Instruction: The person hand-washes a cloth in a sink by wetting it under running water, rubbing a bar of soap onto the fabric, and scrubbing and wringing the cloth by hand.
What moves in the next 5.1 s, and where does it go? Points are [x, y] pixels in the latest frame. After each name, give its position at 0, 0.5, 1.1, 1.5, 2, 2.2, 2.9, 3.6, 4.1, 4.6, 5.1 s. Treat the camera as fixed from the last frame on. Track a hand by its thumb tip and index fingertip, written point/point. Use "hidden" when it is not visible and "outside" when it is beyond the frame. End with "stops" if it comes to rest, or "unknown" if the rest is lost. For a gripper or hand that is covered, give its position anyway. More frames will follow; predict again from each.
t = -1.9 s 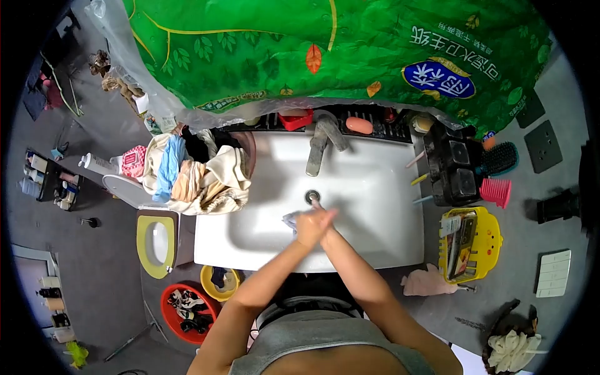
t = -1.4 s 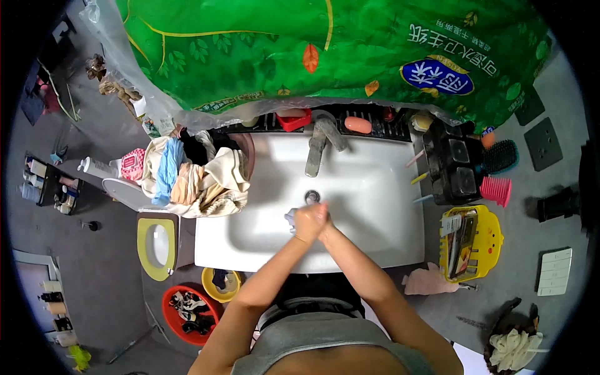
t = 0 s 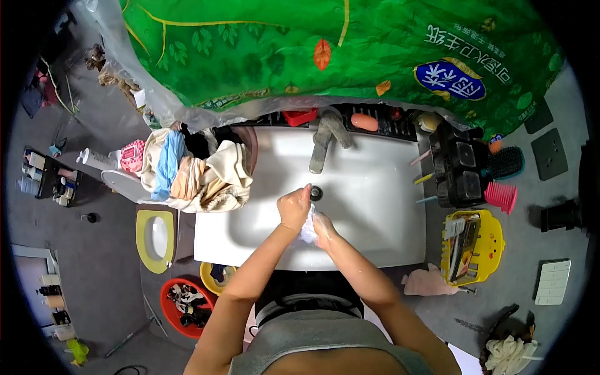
light lavender cloth: [308, 228] [312, 222] [295, 220] [313, 202] [311, 213] [296, 221] [313, 217] [293, 215] [312, 209] [319, 211] [313, 206]
left hand: [320, 197]/[314, 206] [306, 196]/[309, 205] [328, 207]/[320, 217] [310, 200]/[307, 195] [300, 196]/[304, 203] [332, 214]/[325, 219] [317, 184]/[316, 189] [328, 203]/[321, 213] [299, 192]/[301, 189] [308, 201]/[307, 200] [319, 199]/[313, 205]
right hand: [309, 208]/[301, 212] [327, 195]/[311, 199] [319, 205]/[310, 209] [330, 195]/[313, 194] [324, 197]/[318, 200] [319, 196]/[314, 203] [312, 215]/[309, 213] [324, 196]/[308, 202] [324, 197]/[311, 197] [330, 197]/[326, 203] [320, 198]/[311, 201]

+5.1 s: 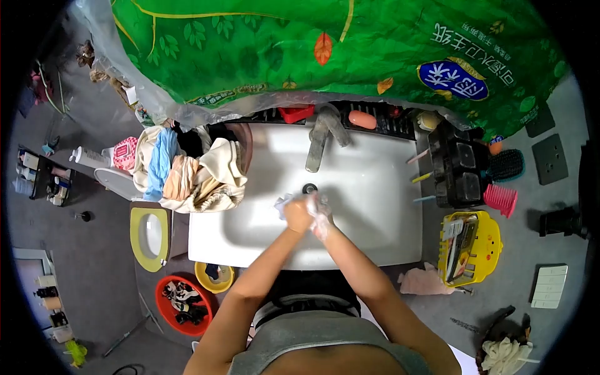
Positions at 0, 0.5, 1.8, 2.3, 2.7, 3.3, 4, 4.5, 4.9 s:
light lavender cloth: [309, 205] [308, 213] [306, 220] [315, 204] [310, 206] [308, 196] [310, 225] [313, 213] [312, 212]
left hand: [315, 198]/[309, 204] [311, 196]/[311, 202] [304, 185]/[306, 190] [307, 191]/[309, 189] [317, 198]/[313, 204] [308, 195]/[305, 193] [324, 198]/[315, 206] [315, 184]/[314, 193] [305, 209]/[305, 197]
right hand: [317, 197]/[307, 200] [309, 211]/[305, 206] [317, 196]/[308, 198] [328, 187]/[321, 189] [311, 195]/[303, 200] [326, 190]/[308, 196] [313, 194]/[304, 198] [317, 207]/[308, 207] [323, 199]/[313, 197]

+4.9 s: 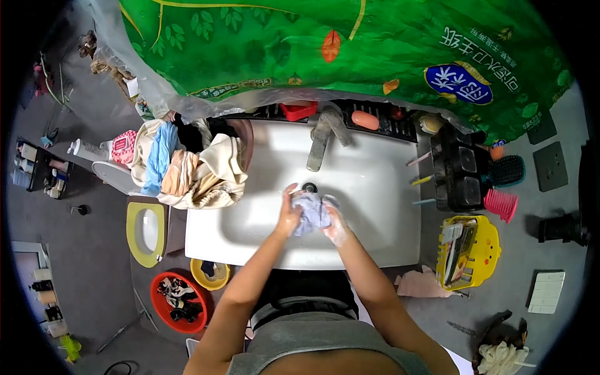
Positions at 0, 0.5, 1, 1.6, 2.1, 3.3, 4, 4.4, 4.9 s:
light lavender cloth: [311, 212] [314, 209] [319, 203] [309, 198] [314, 197] [301, 199] [303, 207] [289, 202] [313, 193]
left hand: [305, 208]/[305, 196] [319, 206]/[315, 206] [307, 202]/[302, 192] [306, 199]/[309, 177] [315, 179]/[313, 178] [296, 202]/[291, 190] [289, 197]/[291, 194] [280, 195]/[282, 190] [295, 180]/[297, 181]
right hand: [323, 199]/[313, 197] [316, 199]/[308, 199] [332, 188]/[318, 191] [343, 129]/[339, 134] [336, 120]/[338, 128] [305, 188]/[302, 186] [311, 191]/[310, 191] [289, 178]/[288, 180] [325, 184]/[325, 180]

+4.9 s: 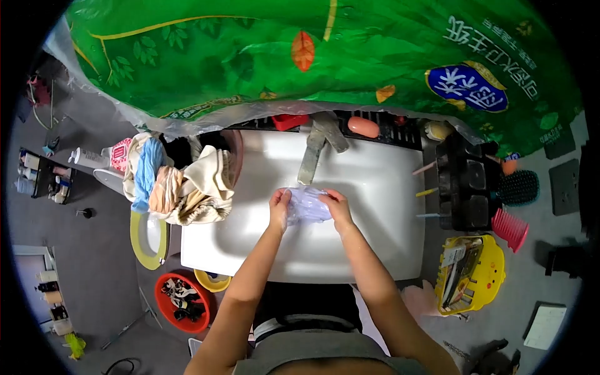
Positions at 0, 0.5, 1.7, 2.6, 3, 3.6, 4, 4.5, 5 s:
light lavender cloth: [307, 205] [302, 209] [301, 210] [289, 207] [302, 203] [313, 205] [303, 203] [295, 208] [307, 201]
left hand: [288, 192]/[291, 192] [287, 209]/[294, 187] [284, 197]/[291, 201] [260, 199]/[274, 196] [275, 189]/[290, 188] [299, 185]/[303, 188] [310, 201]/[306, 195] [280, 186]/[291, 188] [320, 208]/[314, 208]
right hand: [320, 197]/[320, 191] [320, 201]/[321, 191] [309, 190]/[289, 195] [303, 189]/[289, 191] [327, 181]/[304, 184] [313, 197]/[309, 194] [310, 191]/[306, 194] [306, 193]/[292, 196] [316, 194]/[305, 193]

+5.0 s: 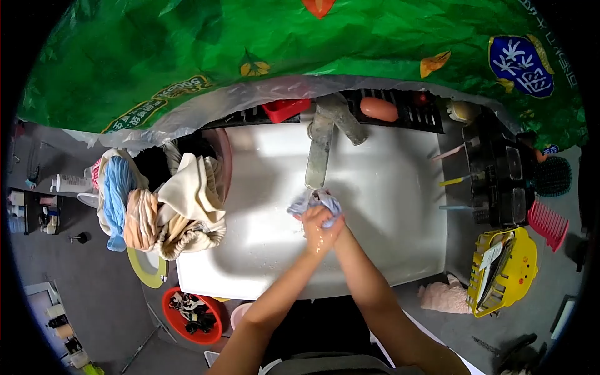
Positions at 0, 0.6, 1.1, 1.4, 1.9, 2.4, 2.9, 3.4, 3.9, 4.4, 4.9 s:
light lavender cloth: [316, 204] [307, 202] [310, 211] [316, 205] [316, 212] [306, 215] [293, 205] [313, 213] [310, 204] [314, 211] [309, 211]
left hand: [333, 212]/[326, 213] [310, 200]/[305, 198] [308, 188]/[314, 195] [293, 195]/[303, 196] [288, 219]/[287, 208] [290, 192]/[309, 195] [265, 191]/[281, 185] [309, 197]/[309, 194] [307, 204]/[303, 200] [319, 212]/[317, 209] [290, 187]/[304, 195]
right hand: [326, 194]/[312, 194] [312, 200]/[304, 198] [322, 193]/[315, 199] [347, 181]/[337, 184] [337, 194]/[324, 191] [313, 195]/[302, 198] [315, 193]/[310, 193] [321, 190]/[316, 189] [315, 199]/[307, 197] [318, 192]/[305, 197] [320, 196]/[311, 197]

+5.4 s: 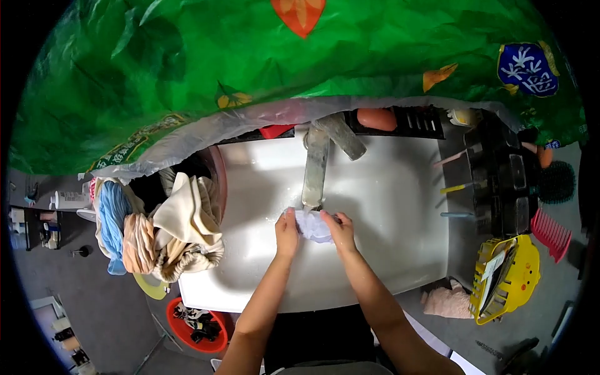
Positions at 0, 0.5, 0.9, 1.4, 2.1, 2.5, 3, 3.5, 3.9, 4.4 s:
light lavender cloth: [314, 225] [310, 222] [308, 219] [318, 219] [314, 225] [305, 215] [315, 227] [305, 229] [309, 224] [307, 229]
left hand: [292, 211]/[301, 219] [279, 209]/[291, 201] [281, 214]/[292, 203] [298, 229]/[286, 208] [296, 207]/[307, 208] [300, 215]/[306, 211] [311, 229]/[310, 219] [287, 213]/[300, 212] [263, 230]/[273, 224] [294, 220]/[312, 220]
right hand: [325, 214]/[325, 217] [346, 218]/[321, 217] [327, 220]/[312, 217] [344, 219]/[338, 210] [324, 213]/[322, 212] [328, 207]/[310, 209] [323, 205]/[309, 212] [320, 208]/[309, 212] [343, 213]/[342, 205] [318, 211]/[306, 212]

